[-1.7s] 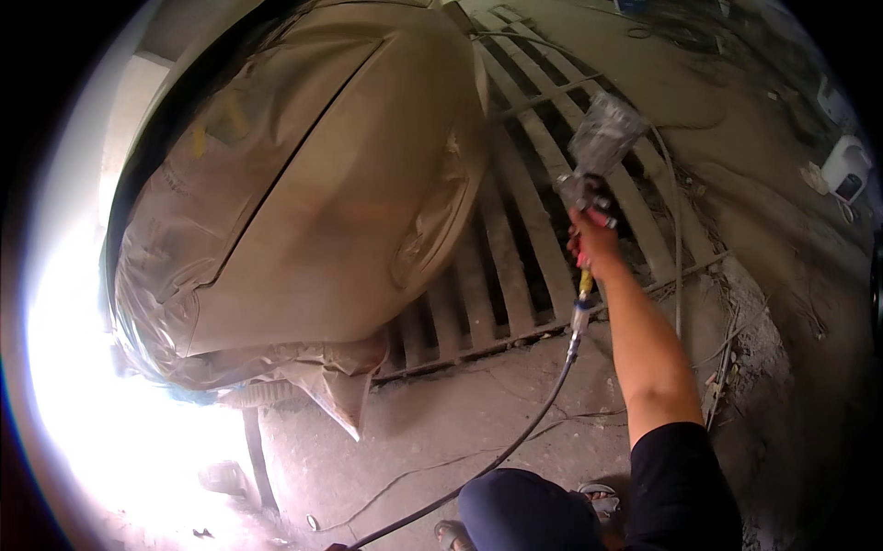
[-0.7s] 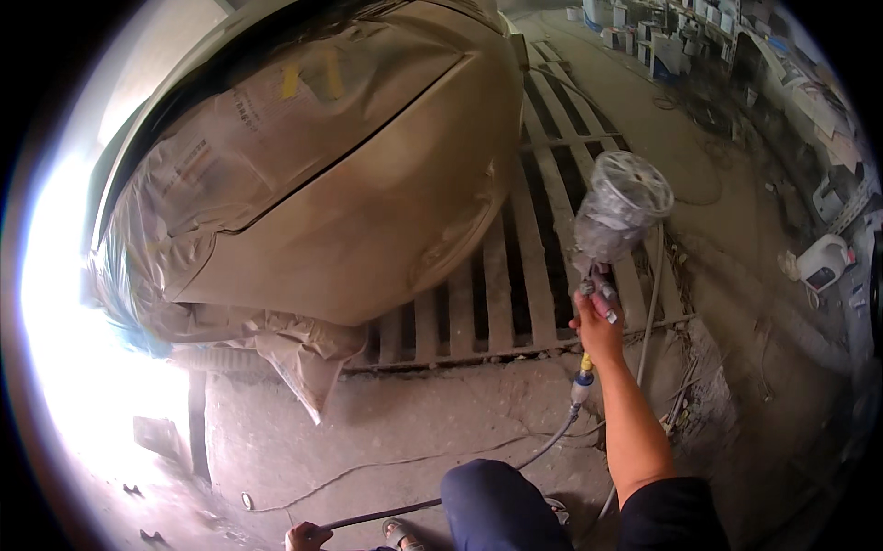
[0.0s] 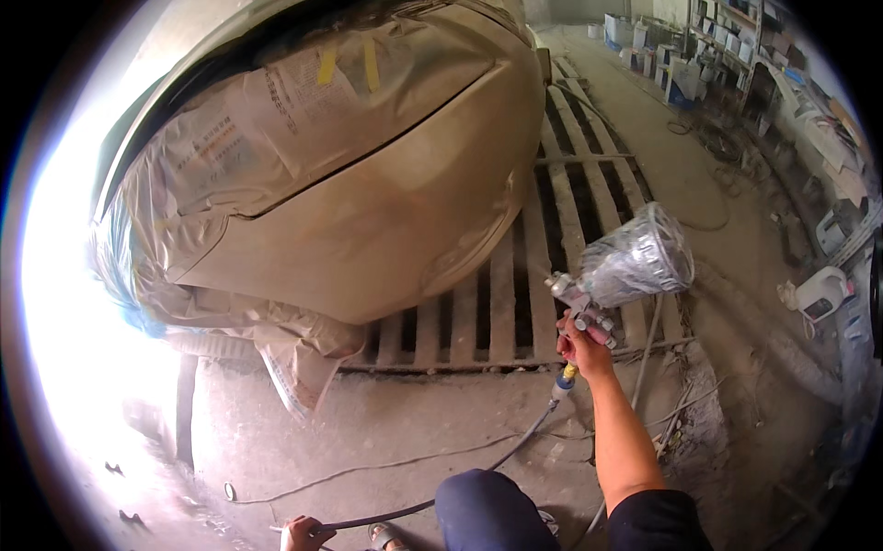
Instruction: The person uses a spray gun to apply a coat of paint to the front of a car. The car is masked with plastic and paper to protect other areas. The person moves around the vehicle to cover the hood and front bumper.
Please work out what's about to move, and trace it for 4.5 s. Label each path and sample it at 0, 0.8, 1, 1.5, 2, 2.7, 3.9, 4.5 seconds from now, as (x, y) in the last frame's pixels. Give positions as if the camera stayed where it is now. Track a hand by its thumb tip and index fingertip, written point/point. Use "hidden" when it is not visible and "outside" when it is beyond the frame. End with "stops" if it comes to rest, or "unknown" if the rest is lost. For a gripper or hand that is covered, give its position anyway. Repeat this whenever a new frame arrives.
paint spray gun with plastic-wrapped cup: (607, 282) (648, 171) (646, 212) (683, 254) (647, 123) (632, 175) (656, 111) (615, 180)
long grey air hose: (421, 507) (455, 483) (441, 511) (467, 529) (533, 457) (630, 445) (603, 339) (602, 371)
left hand: (334, 535)/(320, 530) (341, 525)/(327, 521) (339, 522)/(324, 518) (323, 545)/(310, 544) outside outside (561, 482)/(560, 494) (568, 520)/(570, 534)
right hand: (566, 324)/(560, 326) (617, 218)/(613, 226) (617, 271)/(611, 270) (642, 328)/(630, 325) (642, 182)/(644, 206) (669, 210)/(646, 217) (648, 154)/(644, 165) (619, 236)/(617, 240)

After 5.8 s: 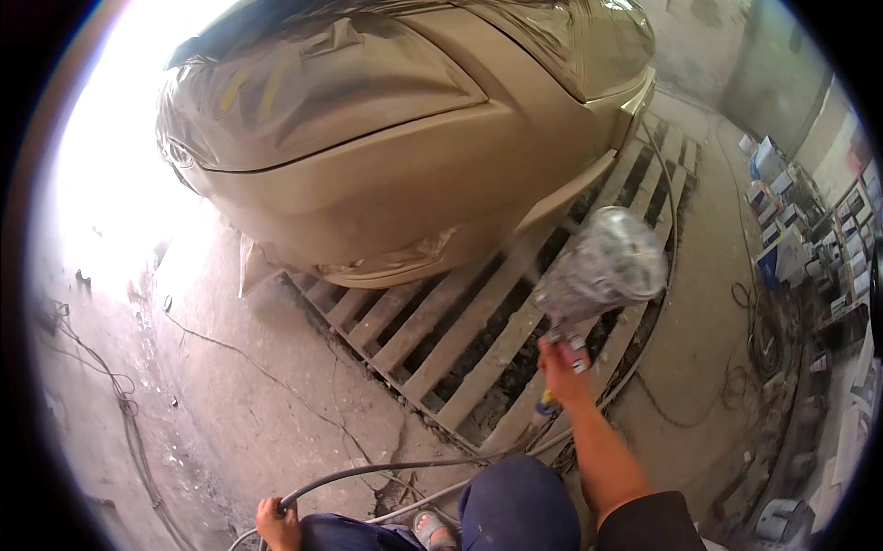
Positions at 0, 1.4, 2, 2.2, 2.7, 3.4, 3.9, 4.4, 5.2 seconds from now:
paint spray gun with plastic-wrapped cup: (586, 289) (597, 293) (597, 269) (659, 235) (617, 270) (671, 245) (684, 172) (698, 147) (660, 223)
long grey air hose: (393, 467) (401, 471) (426, 465) (457, 438) (444, 454) (499, 454) (618, 374) (633, 316) (584, 377)
left hand: (290, 502)/(283, 505) (255, 518)/(249, 525) (284, 511)/(270, 511) (309, 501)/(300, 509) (315, 488)/(305, 495) outside outside (528, 477)/(506, 491) (462, 550)/outside
right hand: (545, 342)/(544, 354) (559, 329)/(551, 337) (567, 312)/(563, 321) (626, 270)/(624, 279) (593, 329)/(588, 341) (649, 297)/(642, 301) (672, 207)/(671, 217) (684, 177)/(684, 188) (642, 249)/(637, 261)

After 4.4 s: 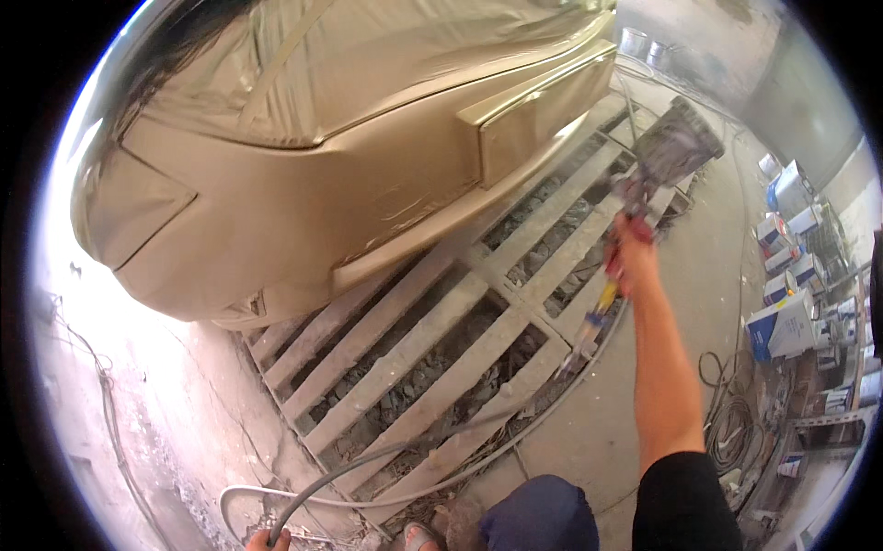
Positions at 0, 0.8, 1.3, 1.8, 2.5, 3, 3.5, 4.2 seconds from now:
paint spray gun with plastic-wrapped cup: (654, 168) (578, 276) (493, 296) (492, 285) (509, 280) (599, 295) (542, 304) (402, 339)
long grey air hose: (386, 450) (358, 475) (345, 522) (327, 519) (330, 510) (326, 472) (331, 492) (293, 511)
left hand: (284, 535)/(277, 534) outside outside outside outside (267, 549)/outside (278, 539)/(273, 544) (265, 542)/(262, 545)
right hand: (619, 215)/(617, 232) (536, 313)/(525, 328) (466, 353)/(460, 364) (466, 353)/(460, 356) (471, 341)/(460, 346) (535, 323)/(523, 328) (482, 374)/(486, 385) (384, 434)/(384, 421)

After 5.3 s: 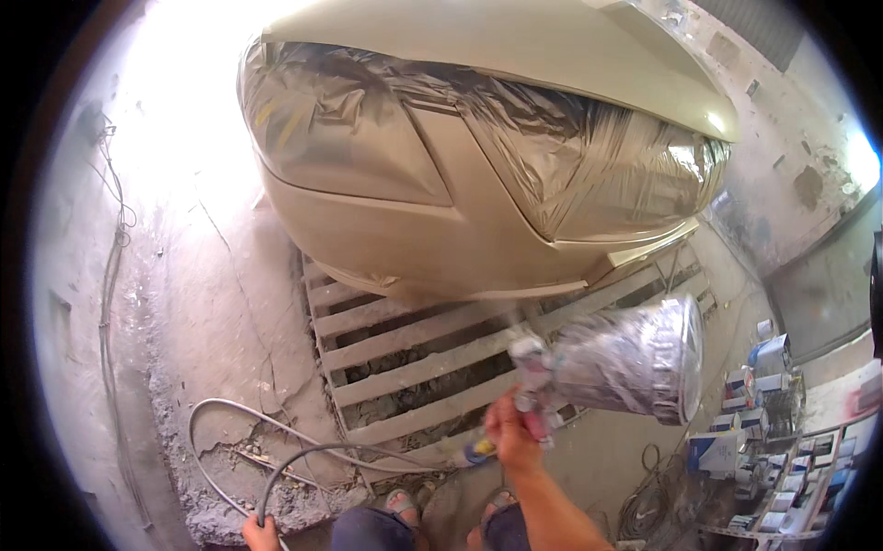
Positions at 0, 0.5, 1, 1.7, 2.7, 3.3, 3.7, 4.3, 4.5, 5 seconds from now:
paint spray gun with plastic-wrapped cup: (593, 369) (593, 345) (640, 369) (563, 116) (665, 320) (711, 301) (727, 261) (755, 241) (713, 307) (733, 312)
long grey air hose: (338, 446) (315, 474) (294, 486) (234, 474) (390, 533) (486, 543) outside (646, 437) (457, 536) (592, 456)
left hand: (270, 520)/(266, 526) outside outside outside outside outside outside outside outside outside
right hand: (502, 398)/(498, 404) (478, 394)/(479, 401) (528, 420)/(514, 448) (410, 220)/(388, 254) (615, 376)/(606, 397) (681, 358)/(673, 365) (710, 306)/(705, 322) (738, 280)/(736, 293) (702, 368)/(699, 370) (694, 357)/(701, 346)

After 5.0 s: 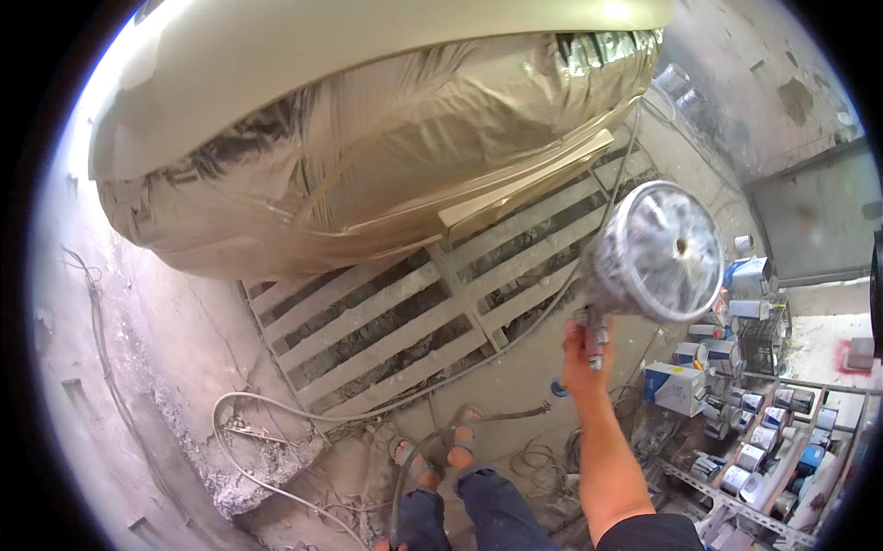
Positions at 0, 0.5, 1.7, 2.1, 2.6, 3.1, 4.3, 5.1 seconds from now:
paint spray gun with plastic-wrapped cup: (635, 273) (429, 378) (390, 456) (360, 409) (459, 394) (231, 395) (419, 434) (529, 483)
long grey air hose: (439, 431) (416, 492) (401, 526) (364, 514) (378, 462) (318, 493) (353, 550) (401, 528)
left hand: (406, 547)/(395, 542) outside/(404, 544) outside outside/(388, 547) outside outside outside outside
right hand: (567, 332)/(582, 315) (470, 402)/(474, 368) (435, 467)/(421, 437) (369, 422)/(369, 386) (409, 405)/(421, 372) (272, 401)/(248, 368) (396, 443)/(396, 417) (494, 500)/(495, 481)

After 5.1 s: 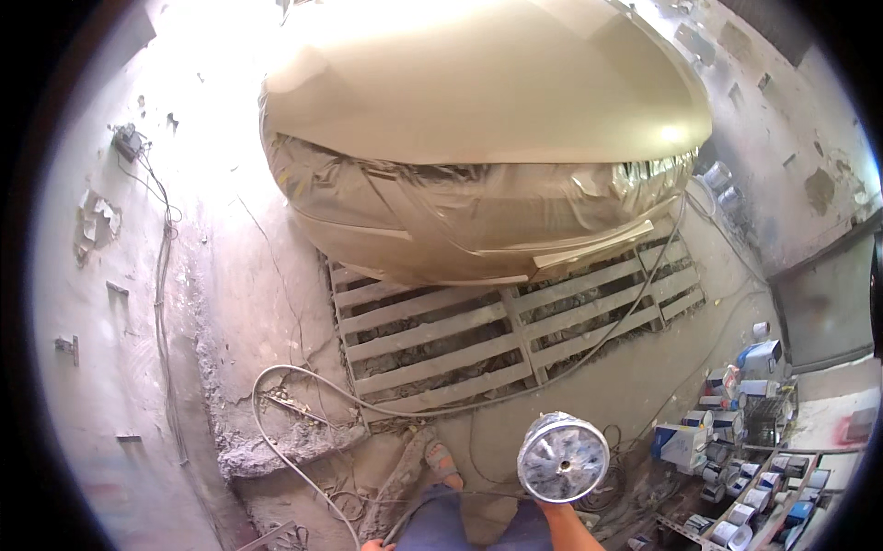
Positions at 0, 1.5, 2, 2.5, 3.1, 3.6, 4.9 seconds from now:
paint spray gun with plastic-wrapped cup: (560, 457) (684, 286) (719, 243) (649, 254) (712, 244) (706, 242) (737, 247)
long grey air hose: (435, 497) (600, 392) (652, 367) (628, 425) (628, 405) (668, 365) (678, 346)
left hand: (395, 546)/(386, 550) (532, 505)/(529, 511) (614, 492)/(602, 495) (643, 523)/(632, 532) (620, 509)/(611, 520) (656, 480)/(654, 492) (663, 467)/(658, 481)
right hand: (530, 469)/(534, 452) (680, 325)/(674, 321) (711, 277)/(708, 282) (653, 309)/(649, 306) (703, 279)/(701, 286) (711, 271)/(704, 279) (723, 271)/(722, 267)

